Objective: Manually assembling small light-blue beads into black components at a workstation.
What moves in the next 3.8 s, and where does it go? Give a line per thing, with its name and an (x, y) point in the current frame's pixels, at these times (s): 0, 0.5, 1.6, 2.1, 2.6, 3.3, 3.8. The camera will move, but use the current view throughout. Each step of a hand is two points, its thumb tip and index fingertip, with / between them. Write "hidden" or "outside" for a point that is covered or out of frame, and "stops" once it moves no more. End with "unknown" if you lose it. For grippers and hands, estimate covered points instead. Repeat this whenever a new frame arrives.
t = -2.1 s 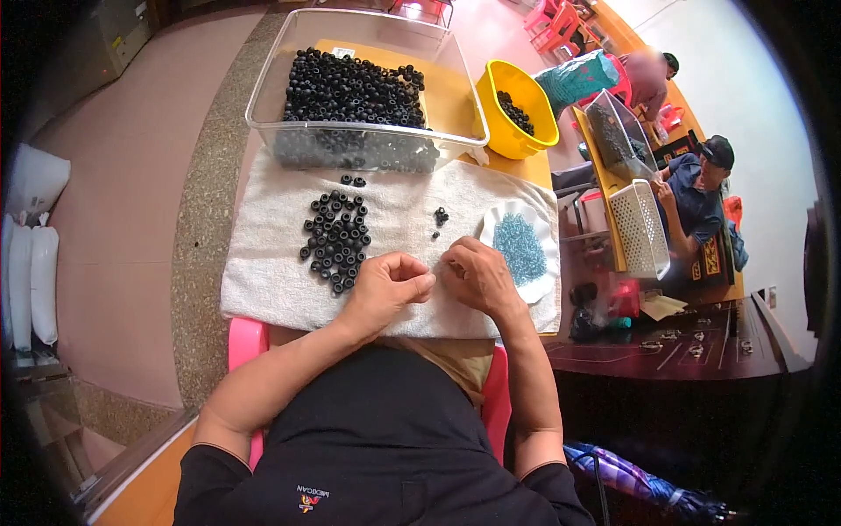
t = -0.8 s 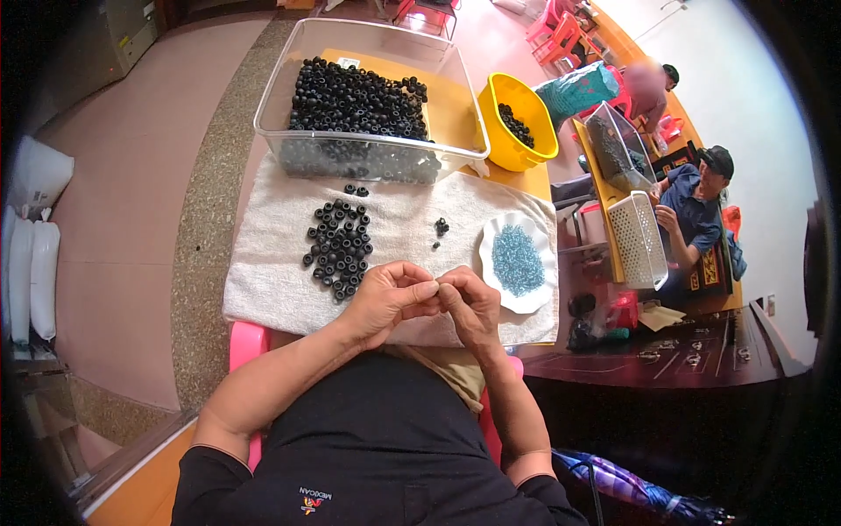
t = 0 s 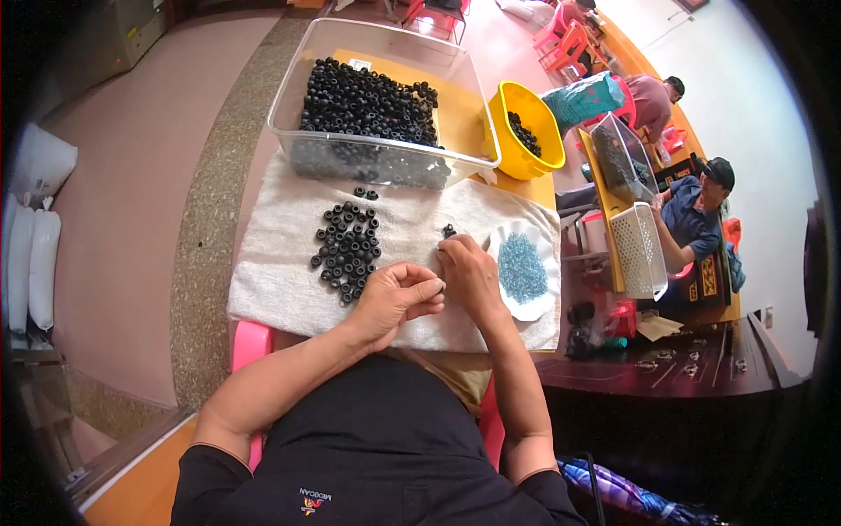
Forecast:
small black plug: (443, 260) (443, 269) (450, 289) (451, 296) (449, 294) (445, 290) hidden
left hand: (436, 283)/(434, 281) (433, 281)/(432, 279) (442, 292)/(447, 289) (445, 301)/(444, 294) (445, 301)/(442, 295) (439, 294)/(434, 289) (441, 298)/(435, 293)
right hand: (443, 257)/(445, 247) (448, 272)/(445, 264) (458, 288)/(452, 287) (456, 296)/(452, 297) (454, 299)/(449, 300) (451, 302)/(456, 286) (442, 305)/(450, 285)

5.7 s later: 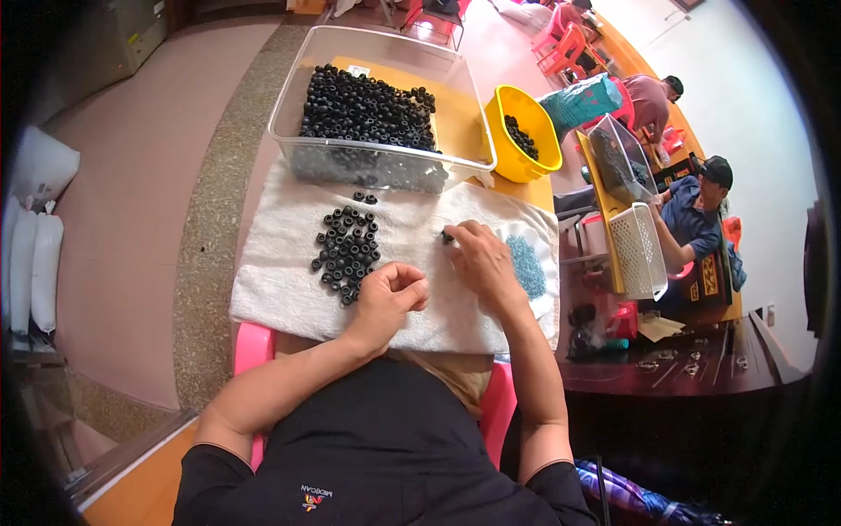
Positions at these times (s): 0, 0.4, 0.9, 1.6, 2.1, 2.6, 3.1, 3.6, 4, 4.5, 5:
small black plug: (447, 238) (456, 245) (455, 249) stops
left hand: (427, 282)/(423, 282) (428, 283)/(425, 282) (453, 311)/(448, 307) (464, 332)/(459, 328) (439, 284)/(436, 282) (444, 294)/(442, 289) (430, 278)/(429, 275) (421, 268)/(419, 265) (435, 287)/(434, 284) (446, 306)/(447, 302) (445, 303)/(446, 301)
right hand: (457, 249)/(454, 235) (459, 252)/(456, 242) (441, 253)/(440, 241) (388, 267)/(385, 256) (442, 298)/(444, 279) (449, 311)/(455, 292) (459, 303)/(470, 286) (458, 302)/(453, 290) (456, 296)/(459, 288) (454, 314)/(462, 310) (454, 309)/(460, 305)

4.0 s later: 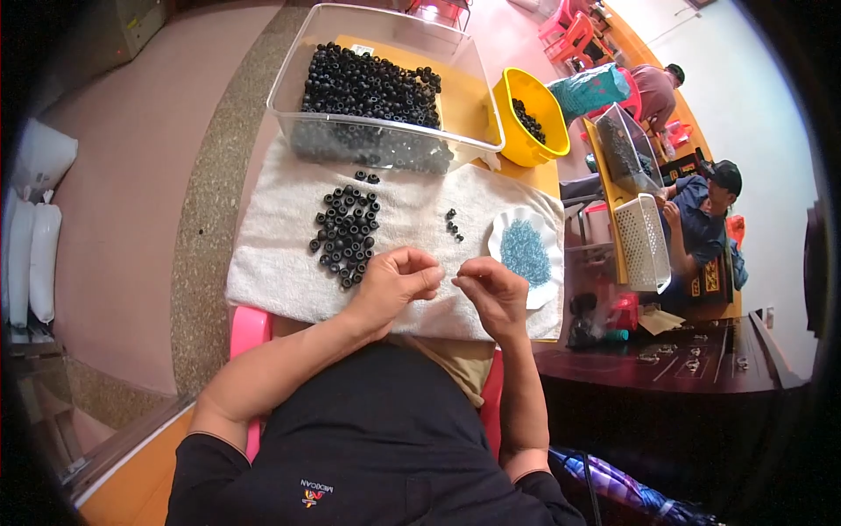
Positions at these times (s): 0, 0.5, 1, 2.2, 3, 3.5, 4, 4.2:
small black plug: (459, 238) (459, 238) (459, 238) hidden hidden (460, 279) (454, 281) (455, 284)
left hand: (439, 271)/(437, 268) (449, 292)/(451, 287) (448, 288)/(449, 286) (440, 269)/(438, 268) (444, 281)/(444, 278) (448, 286)/(449, 284) (450, 287)/(449, 286) (451, 293)/(450, 291)
right hand: (459, 280)/(462, 272) (457, 299)/(466, 296) (457, 294)/(464, 290) (468, 243)/(466, 236) (452, 279)/(448, 276) (466, 281)/(461, 277) (458, 286)/(456, 283) (457, 291)/(455, 286)

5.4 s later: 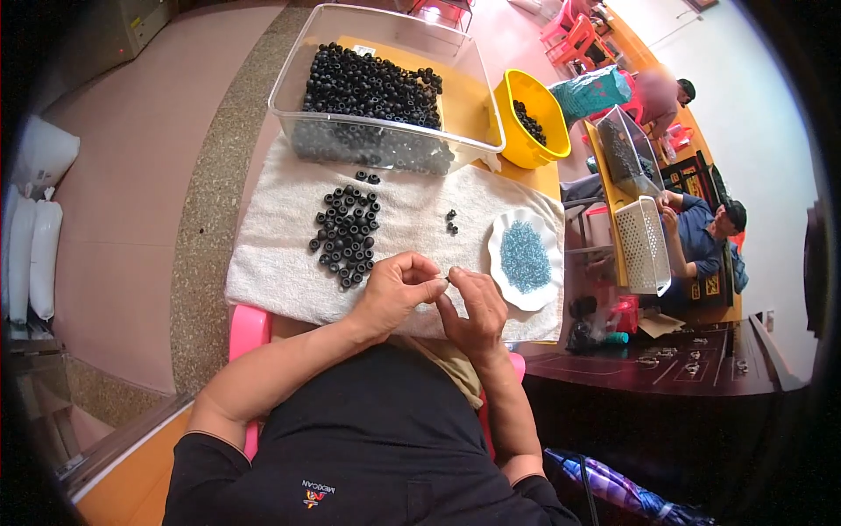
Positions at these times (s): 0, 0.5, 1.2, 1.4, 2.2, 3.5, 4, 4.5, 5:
black ring component: (445, 279) (447, 274) (551, 163) (567, 145) hidden hidden hidden hidden hidden
black ring component: hidden hidden hidden hidden hidden (425, 230) (442, 277) stops
right hand: (446, 291)/(454, 271) (441, 290)/(457, 265) (521, 205)/(523, 200) (560, 149)/(573, 137) (457, 206)/(457, 197) (425, 239)/(427, 227) (439, 289)/(449, 277) (500, 298)/(514, 283) (496, 301)/(511, 284)

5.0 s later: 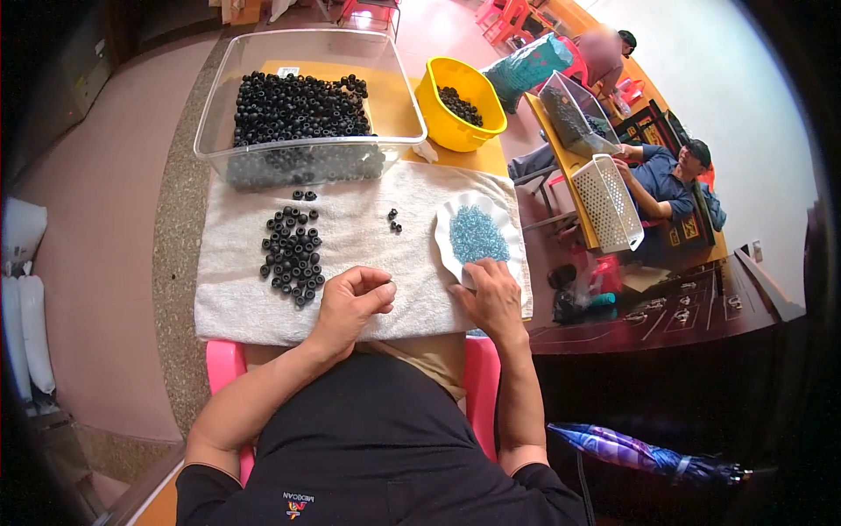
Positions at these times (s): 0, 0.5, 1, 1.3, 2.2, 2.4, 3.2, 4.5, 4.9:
left hand: (391, 288)/(390, 281) (392, 289)/(391, 283) (393, 289)/(391, 283) (392, 289)/(389, 283) (389, 288)/(388, 280) (392, 290)/(394, 284) (404, 297)/(411, 305) (402, 293)/(403, 294) (400, 290)/(401, 291)
right hand: (458, 290)/(469, 270) (459, 288)/(466, 272) (464, 287)/(465, 278) (465, 287)/(462, 279) (473, 277)/(469, 268) (477, 273)/(476, 266) (416, 304)/(417, 296) (410, 289)/(404, 284) (410, 297)/(406, 288)

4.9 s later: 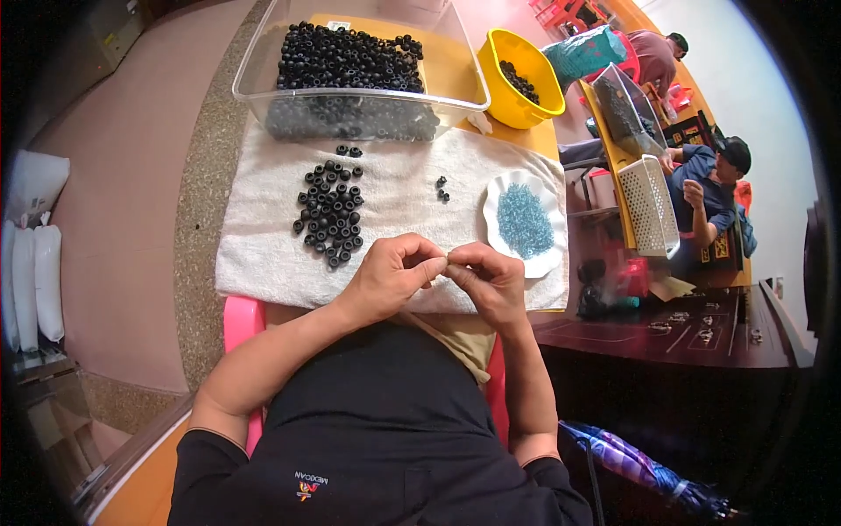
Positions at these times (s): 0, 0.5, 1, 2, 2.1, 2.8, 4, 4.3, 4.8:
left hand: (442, 262)/(442, 264) (443, 265)/(441, 266) (440, 261)/(437, 261) (440, 257)/(439, 261) (440, 257)/(439, 261) (446, 266)/(449, 270) (450, 291)/(451, 279) (447, 281)/(446, 273) (440, 257)/(434, 254)
right hand: (450, 270)/(448, 261) (453, 269)/(449, 260) (449, 269)/(449, 259) (500, 247)/(499, 241) (504, 247)/(503, 239) (455, 273)/(453, 265) (459, 289)/(454, 286) (455, 286)/(451, 274) (461, 243)/(459, 226)

